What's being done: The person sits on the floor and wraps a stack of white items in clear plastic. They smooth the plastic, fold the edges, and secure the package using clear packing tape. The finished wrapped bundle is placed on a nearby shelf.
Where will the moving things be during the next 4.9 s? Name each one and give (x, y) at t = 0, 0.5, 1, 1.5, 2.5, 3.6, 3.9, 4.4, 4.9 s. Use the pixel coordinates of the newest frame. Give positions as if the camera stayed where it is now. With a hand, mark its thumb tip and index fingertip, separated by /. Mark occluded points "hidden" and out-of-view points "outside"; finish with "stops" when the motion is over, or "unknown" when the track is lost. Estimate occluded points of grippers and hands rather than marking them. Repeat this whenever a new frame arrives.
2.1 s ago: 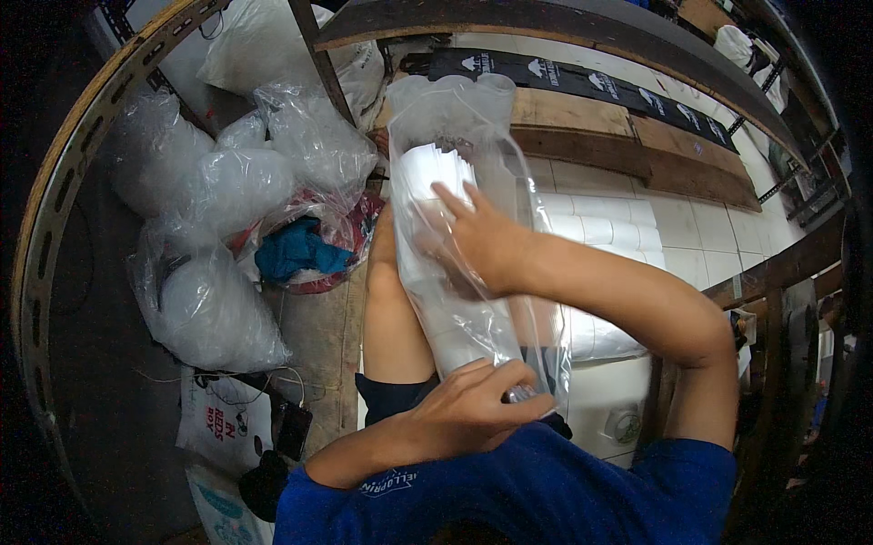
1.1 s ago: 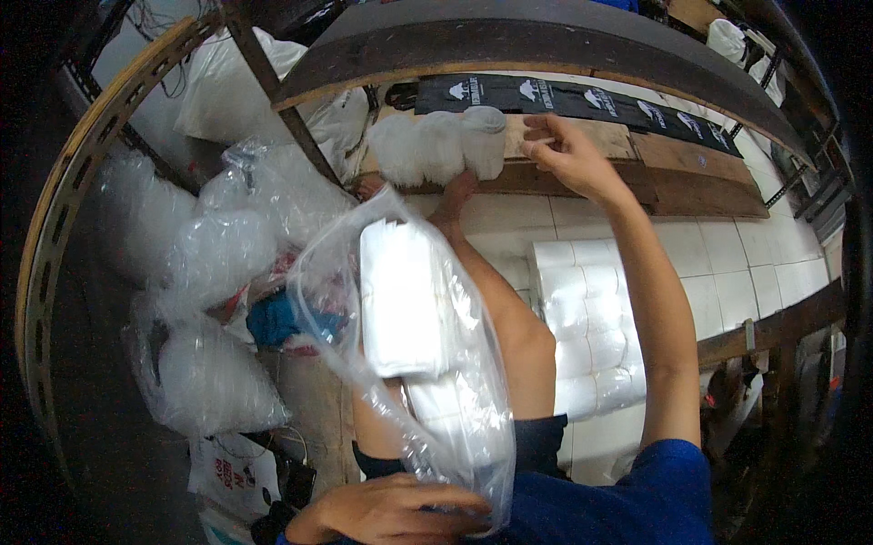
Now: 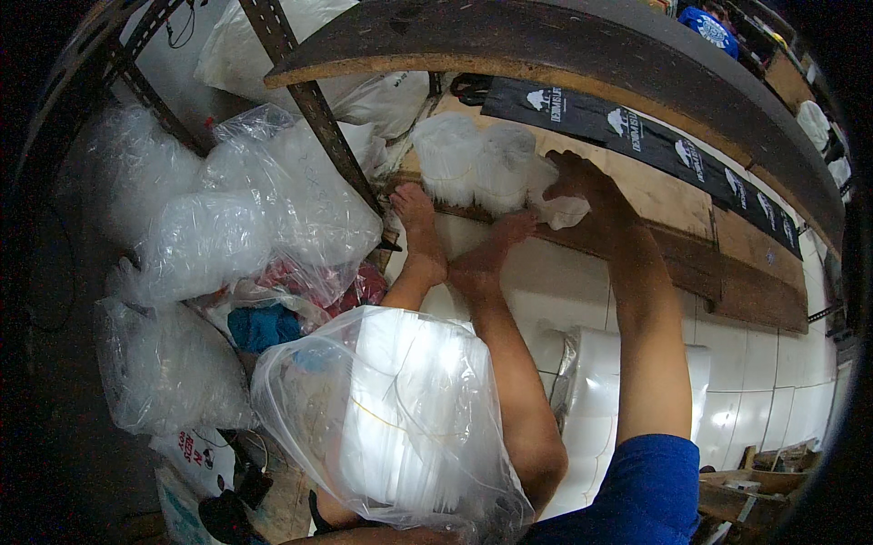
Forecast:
large clear plastic bag with white bundles: (391, 413) (415, 456) (425, 539) outside outside outside (421, 543) stops
rubber-banded white plastic bundle: (409, 406) (416, 409) (404, 490) (354, 504) (416, 492) (390, 498) stops
rubber-banded white plastic bundle: (557, 195) (624, 243) (725, 461) hidden outside outside outside outside outside
right hand: (552, 200)/(550, 154) (645, 230)/(665, 208) unknown

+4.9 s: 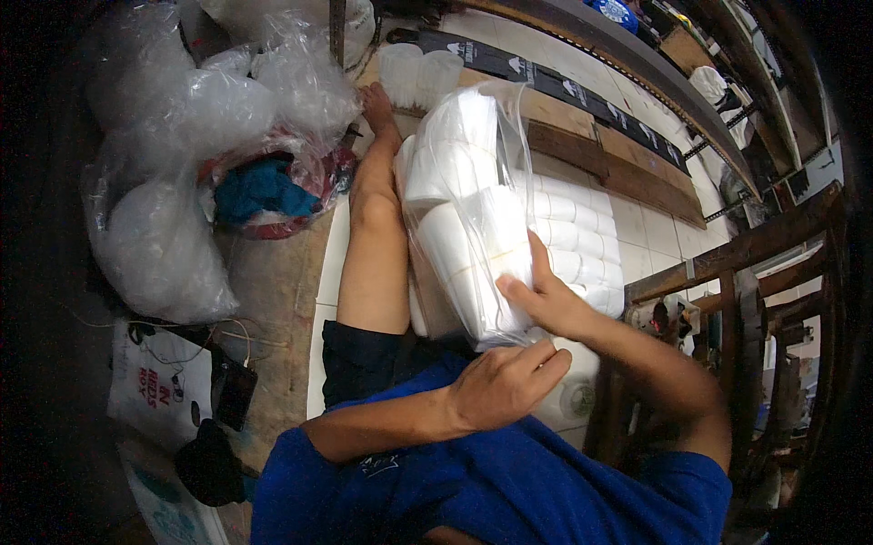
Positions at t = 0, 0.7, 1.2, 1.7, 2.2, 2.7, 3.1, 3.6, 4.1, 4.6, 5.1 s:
large clear plastic bag with white bundles: (468, 218) (478, 203) (475, 202) (468, 200) (474, 208) (468, 217) (451, 222) (471, 216) (462, 219) (459, 223) (430, 216)
rubber-banded white plastic bundle: (453, 150) (450, 145) (446, 144) (446, 135) (446, 134) (435, 161) (423, 171) (444, 181) (438, 192) (440, 173) (441, 141)
rubber-banded white plastic bundle: (477, 262) (481, 259) (474, 251) (464, 253) (462, 257) (458, 267) (444, 279) (465, 275) (457, 280) (458, 285) (443, 268)
left hand: (552, 377)/(559, 363) (585, 389)/(606, 361) (584, 388)/(600, 357) (581, 376)/(596, 350) (551, 414)/(570, 386) (475, 80)/(433, 47) (462, 78)/(441, 73) (487, 52)/(484, 62) (470, 53)/(473, 50) (422, 169)/(409, 152) (402, 182)/(379, 164)
right hand: (505, 282)/(533, 226) (519, 310)/(468, 253) (491, 305)/(457, 269) (465, 307)/(462, 228) (476, 239)/(474, 182) (425, 118)/(443, 83) (422, 134)/(418, 115) (428, 134)/(410, 117) (426, 157)/(418, 139) (434, 137)/(427, 108) (445, 133)/(440, 97)

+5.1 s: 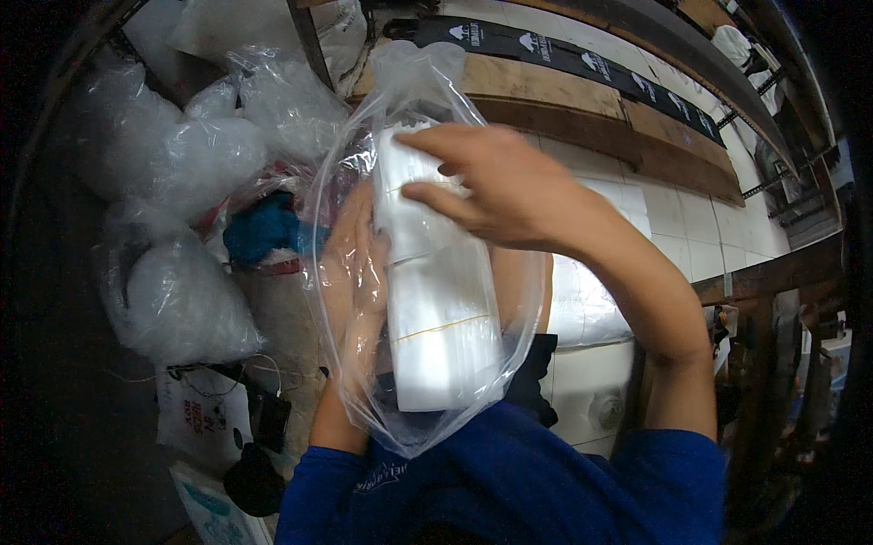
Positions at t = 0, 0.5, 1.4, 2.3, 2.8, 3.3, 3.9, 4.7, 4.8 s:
large clear plastic bag with white bundles: (426, 272) (420, 273) (509, 296) (502, 321) (477, 260) (455, 214) (445, 203) (433, 258) (404, 250)
rubber-banded white plastic bundle: (420, 198) (429, 192) (526, 246) (440, 223) (415, 199) (415, 164) (406, 165) (400, 202) (385, 190)
rubber-banded white plastic bundle: (443, 330) (441, 326) (508, 365) (489, 368) (454, 286) (449, 288) (439, 280) (441, 328) (426, 313)
left hand: (395, 229)/(372, 204) (402, 320)/(393, 277) (354, 247)/(360, 301) (555, 287)/(480, 306) (538, 364)/(462, 372) (476, 427)/(465, 404) (452, 447)/(439, 406) (349, 186)/(362, 188) (355, 167)/(370, 177)
right hand: (420, 191)/(413, 137) (516, 425)/(511, 346) (482, 399)/(533, 354) (405, 423)/(373, 418) (588, 413)/(581, 388) (413, 73)/(385, 109) (390, 82)/(363, 119) (406, 105)/(383, 138) (429, 112)/(403, 138)

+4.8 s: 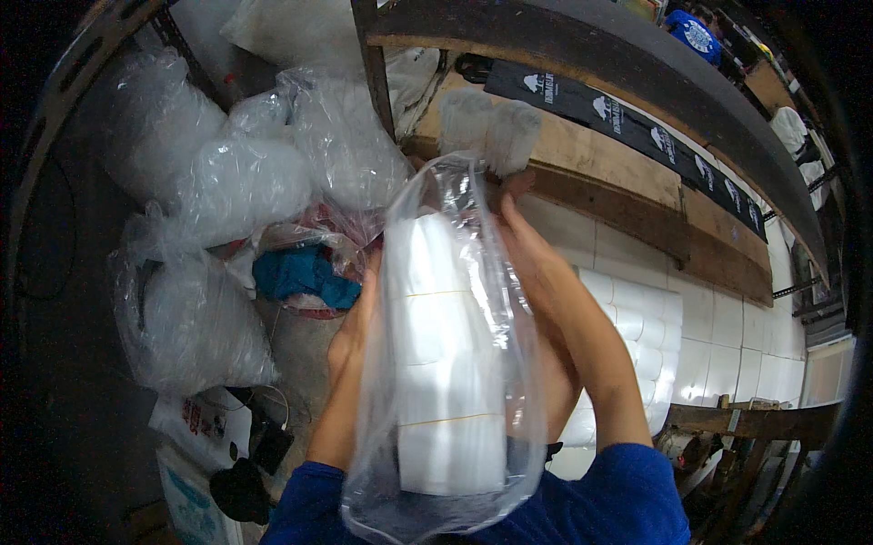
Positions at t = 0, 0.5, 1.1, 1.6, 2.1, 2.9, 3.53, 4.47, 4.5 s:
large clear plastic bag with white bundles: (443, 354) (474, 356) (454, 358) (479, 384) (496, 388) (476, 401) (450, 367) (489, 290) (487, 288)
rubber-banded white plastic bundle: (436, 286) (471, 284) (461, 295) (478, 316) (476, 329) (461, 330) (459, 305) (496, 263) (494, 261)
rubber-banded white plastic bundle: (452, 422) (468, 427) (458, 430) (475, 440) (475, 447) (455, 467) (433, 428) (520, 378) (520, 375)
left hand: (413, 279)/(425, 279) (402, 287)/(433, 267) (436, 311)/(414, 256) (419, 257)/(440, 252) (403, 265)/(421, 262) (342, 244)/(367, 238) (379, 241)/(387, 237) (400, 250)/(407, 238) (398, 251)/(403, 239)
right hand: (500, 197)/(464, 214) (551, 271)/(532, 255) (517, 296)/(510, 270) (504, 312)/(548, 237) (579, 298)/(558, 270) (568, 299)/(541, 251) (536, 266)/(519, 232) (486, 140)/(500, 99) (482, 139)/(493, 98)

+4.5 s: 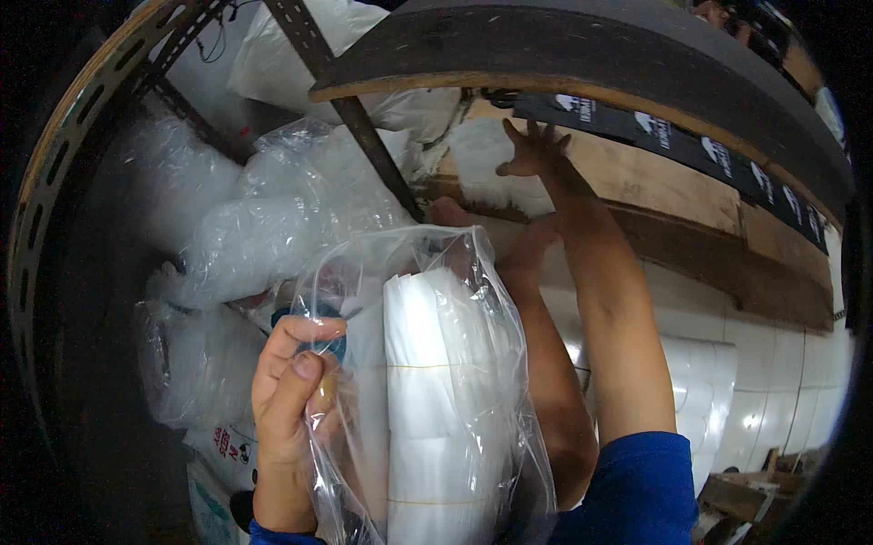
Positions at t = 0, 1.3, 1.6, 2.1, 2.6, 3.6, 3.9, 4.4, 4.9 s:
large clear plastic bag with white bundles: (426, 388) (413, 401) (396, 412) (391, 448) (400, 457) (423, 457) (442, 470) (450, 470) (438, 470)
rubber-banded white plastic bundle: (439, 354) (433, 350) (413, 361) (384, 386) (383, 397) hidden hidden hidden hidden
rubber-banded white plastic bundle: (447, 493) (444, 499) (431, 509) (402, 531) (417, 525) (417, 532) (424, 537) (430, 528) (425, 527)
rubber-banded white plastic bundle: (525, 181) (542, 182) (529, 189) (622, 230) (613, 529) (259, 518) (317, 503) (351, 504) outside
left hand: (305, 350)/(329, 330) (281, 358)/(301, 333) (281, 365)/(298, 339) (297, 368)/(314, 333) (293, 347)/(319, 302) (321, 336)/(343, 300) (329, 341)/(351, 291) (335, 320)/(368, 279) (323, 341)/(352, 297)
right hand: (497, 174)/(507, 124) (546, 174)/(580, 134) (539, 179)/(567, 142) (661, 229)/(671, 218) (727, 453)/(726, 252) (405, 279)/(433, 231) (460, 449)/(530, 345) (416, 343)/(503, 248) (449, 300)/(494, 253)

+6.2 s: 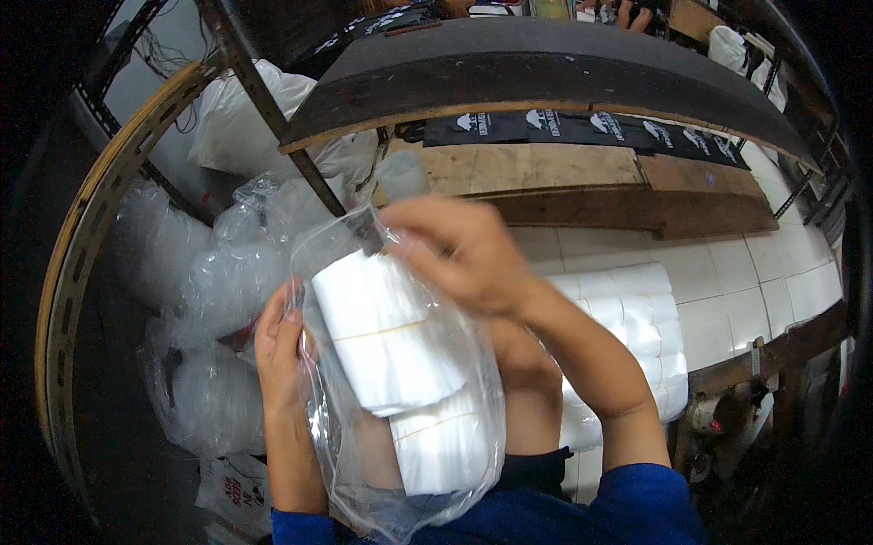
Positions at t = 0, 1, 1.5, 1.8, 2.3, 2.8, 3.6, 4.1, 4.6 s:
large clear plastic bag with white bundles: (402, 381) (383, 333) (388, 330) (383, 327) (388, 320) (391, 334) (406, 411) (384, 425) (358, 380)
rubber-banded white plastic bundle: (443, 447) hidden hidden hidden hidden (410, 418) (442, 465) (418, 494) hidden
rubber-banded white plastic bundle: (389, 331) (386, 338) (385, 331) (383, 331) (388, 320) (390, 318) (383, 361) (346, 349) (345, 355)
rubber-banded white plastic bundle: (402, 177) (402, 177) (424, 193) (406, 189) (415, 192) (423, 201) (503, 259) (407, 435) (339, 526)
left hand: (299, 310)/(298, 282) (298, 316)/(292, 304) (299, 315)/(295, 300) (299, 313)/(295, 299) (308, 306)/(304, 291) (342, 321)/(315, 288) (355, 415)/(355, 367) (337, 428)/(334, 377) (356, 447)/(330, 388)
right hand: (398, 251)/(389, 220) (398, 196)/(387, 158) (402, 196)/(394, 176) (384, 187)/(400, 157) (407, 187)/(419, 151) (441, 199)/(435, 164) (595, 210)/(590, 146) (511, 336)/(471, 221) (418, 440)/(372, 393)

